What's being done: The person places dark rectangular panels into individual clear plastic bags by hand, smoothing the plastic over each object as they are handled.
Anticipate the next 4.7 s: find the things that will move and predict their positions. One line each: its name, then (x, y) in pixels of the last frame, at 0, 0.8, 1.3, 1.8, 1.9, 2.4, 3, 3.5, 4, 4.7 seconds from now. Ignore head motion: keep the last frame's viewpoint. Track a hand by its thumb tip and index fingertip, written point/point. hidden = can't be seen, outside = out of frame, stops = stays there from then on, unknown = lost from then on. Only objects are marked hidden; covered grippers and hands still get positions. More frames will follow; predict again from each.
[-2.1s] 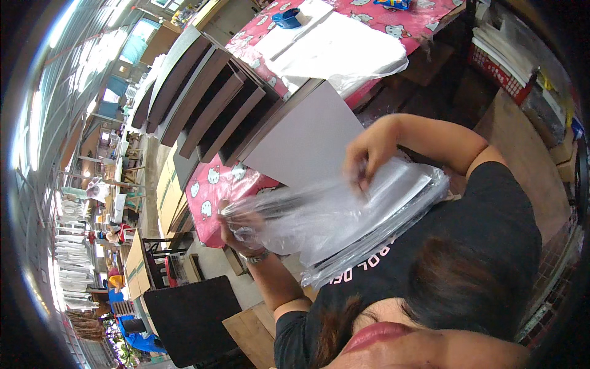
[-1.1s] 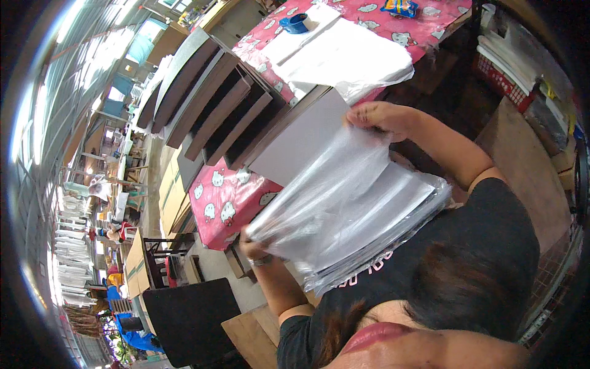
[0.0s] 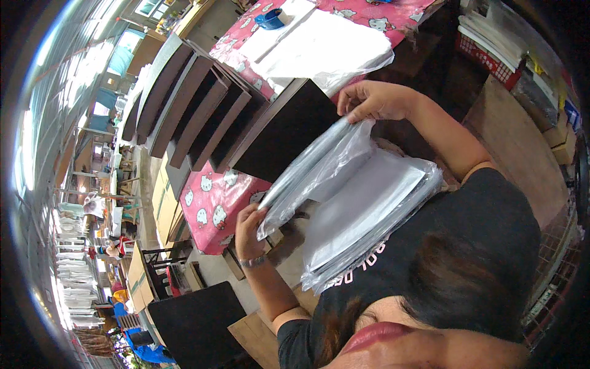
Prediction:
black and white rectangular panel: (318, 166) (361, 203) (362, 208) stops
clear plastic bag: (321, 171) (360, 205) (364, 210) stops
clear plastic bag: hidden (336, 50) (312, 58) (332, 144) (328, 150) (322, 158) (297, 160) (324, 184) (299, 203) (306, 187)
left hand: (261, 210)/(263, 212) (313, 223)/(320, 219) (352, 199)/(350, 197) (243, 165)/(260, 151) (238, 191)/(262, 146) (286, 146)/(287, 142) (281, 140)/(273, 145) (274, 215)/(283, 206) (260, 226)/(267, 216) (281, 223)/(284, 213)
right hand: (352, 121)/(346, 116) (379, 133)/(373, 126) (335, 48)/(332, 46) (299, 99)/(315, 100) (295, 106)/(315, 110) (292, 126)/(278, 115) (281, 117)/(285, 115) (339, 128)/(325, 138) (357, 161)/(359, 159) (358, 139)/(346, 135)

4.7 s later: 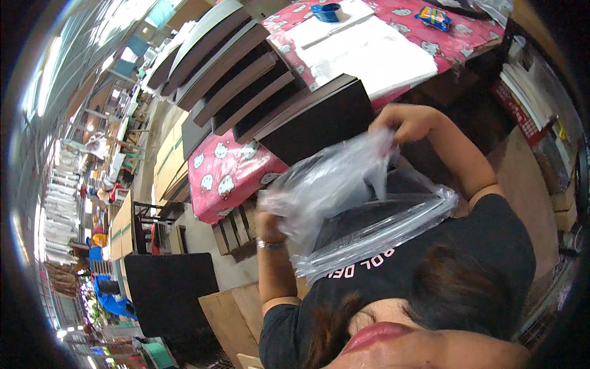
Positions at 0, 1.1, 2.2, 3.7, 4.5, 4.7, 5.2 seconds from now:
black and white rectangular panel: (323, 127) (324, 151) (364, 191) (371, 211) stops
clear plastic bag: (327, 180) (313, 127) (364, 189) (373, 213) stops
clear plastic bag: hidden (320, 186) hidden (295, 190) (297, 162) (306, 165) (336, 163)
left hand: (293, 208)/(298, 199) (263, 157)/(250, 146) (315, 205)/(320, 199) (289, 179)/(258, 145) (280, 146)/(278, 141) (291, 151)/(286, 141) (322, 144)/(308, 135)
right hand: (390, 149)/(379, 142) (376, 101)/(353, 77) (402, 171)/(404, 170) (316, 157)/(294, 113) (299, 128)/(295, 121) (299, 123)/(300, 121) (314, 118)/(321, 122)

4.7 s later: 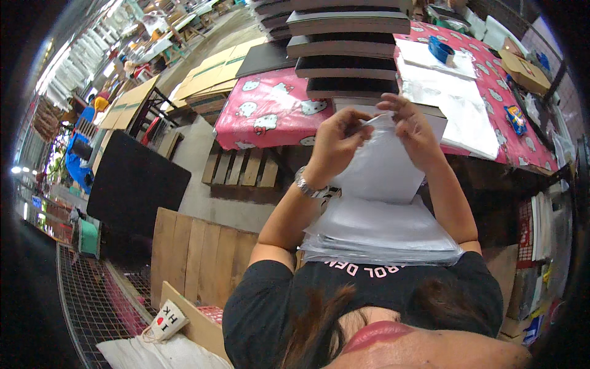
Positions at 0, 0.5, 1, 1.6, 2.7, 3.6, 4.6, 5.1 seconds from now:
black and white rectangular panel: (387, 161) (387, 161) (387, 161) (387, 161) (408, 167) (386, 227) (403, 228) (403, 228)
clear plastic bag: (369, 152) (385, 169) (372, 202) (407, 181) (418, 159) (386, 229) (403, 230) (403, 230)
clear plastic bag: hidden hidden hidden hidden hidden (456, 116) (456, 111) (428, 171)
left hand: (369, 132)/(369, 121) (394, 145)/(387, 130) (347, 167)/(356, 167) (354, 196)/(359, 189) (332, 152)/(334, 135) (335, 195)/(339, 198) (388, 161)/(391, 158) (405, 160)/(403, 130)
right hand: (392, 116)/(393, 115) (403, 121)/(404, 129) (435, 210)/(429, 210) (460, 155)/(452, 155) (448, 164)/(443, 155) (418, 204)/(413, 199) (444, 112)/(445, 108) (418, 130)/(430, 132)

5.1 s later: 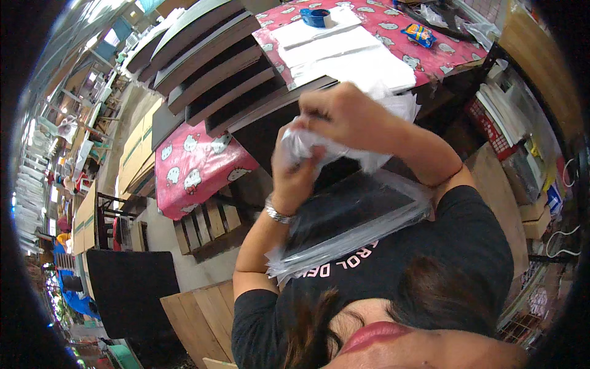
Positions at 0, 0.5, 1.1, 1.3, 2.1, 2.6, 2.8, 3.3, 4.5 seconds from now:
clear plastic bag: (341, 143) (308, 158) (302, 158) (302, 156) (297, 150) (303, 156) (294, 154) (290, 183) (331, 174)
left hand: (312, 149)/(296, 121) (264, 131)/(267, 128) (275, 129)/(270, 126) (267, 131)/(257, 124) (267, 130)/(250, 130) (279, 143)/(272, 142) (262, 140)/(248, 143) (250, 165)/(262, 161) (279, 214)/(285, 197)
right hand: (302, 116)/(318, 109) (291, 118)/(297, 109) (296, 116)/(300, 114) (295, 109)/(299, 109) (296, 105)/(299, 108) (291, 92)/(295, 105) (293, 102)/(299, 109) (320, 165)/(316, 167) (361, 116)/(350, 107)

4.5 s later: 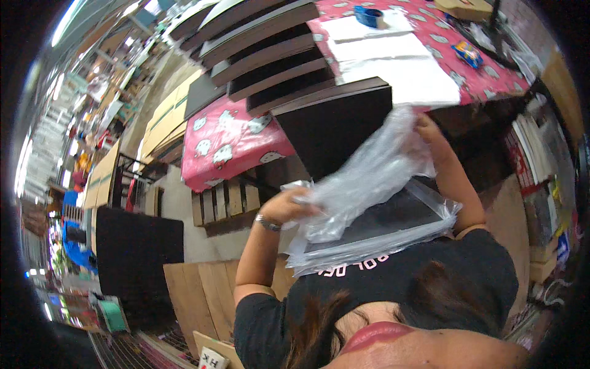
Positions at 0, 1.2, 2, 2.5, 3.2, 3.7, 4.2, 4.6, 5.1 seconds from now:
black and white rectangular panel: (336, 129) (359, 193) (370, 214) stops
clear plastic bag: (369, 175) (358, 193) (372, 215) stops
clear plastic bag: hidden (264, 230) (336, 155) (336, 144) (337, 159) (345, 184) (339, 188) (334, 197) (352, 148)
left hand: (308, 204)/(316, 189) (315, 198)/(319, 198) (329, 137)/(330, 110) (324, 125)/(311, 129) (347, 141)/(343, 133) (328, 177)/(334, 172) (294, 196)/(305, 183) (266, 188)/(281, 170) (272, 150)/(278, 138)
right hand: (407, 124)/(396, 113) (403, 173)/(400, 170) (348, 136)/(339, 102) (345, 97)/(346, 99) (348, 102)/(346, 103) (385, 144)/(381, 146) (403, 172)/(401, 174) (396, 169)/(400, 171) (409, 122)/(393, 95)

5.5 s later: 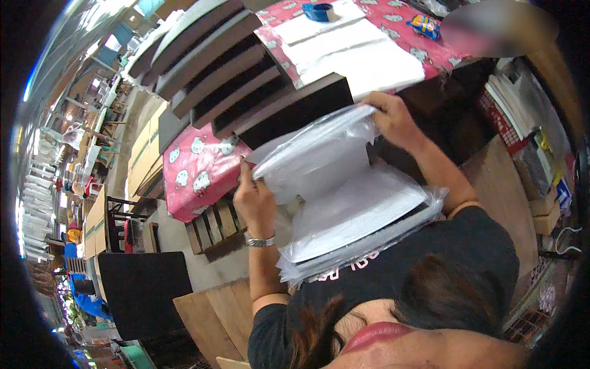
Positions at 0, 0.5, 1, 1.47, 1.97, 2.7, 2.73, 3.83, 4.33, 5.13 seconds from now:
black and white rectangular panel: (318, 159) (346, 195) (333, 185) (348, 209) (353, 208) stops
clear plastic bag: (318, 143) (346, 195) (333, 185) (350, 211) (355, 209) stops
clear plastic bag: hidden hidden hidden (281, 216) (298, 161) (300, 155) (300, 154) (317, 191) (342, 168) (315, 155)
left hand: (253, 176)/(241, 159) (287, 187)/(288, 187) (294, 204)/(296, 200) (279, 192)/(284, 181) (268, 156)/(255, 127) (285, 123)/(280, 131) (286, 121)/(280, 130) (278, 185)/(293, 183) (299, 209)/(300, 189) (229, 191)/(244, 173)
right hand: (364, 114)/(356, 101) (379, 143)/(369, 137) (378, 166)/(371, 163) (355, 198)/(343, 191) (309, 119)/(311, 116) (299, 105)/(302, 107) (298, 104)/(300, 106) (366, 173)/(359, 170) (373, 112)/(367, 118) (367, 118)/(361, 114)

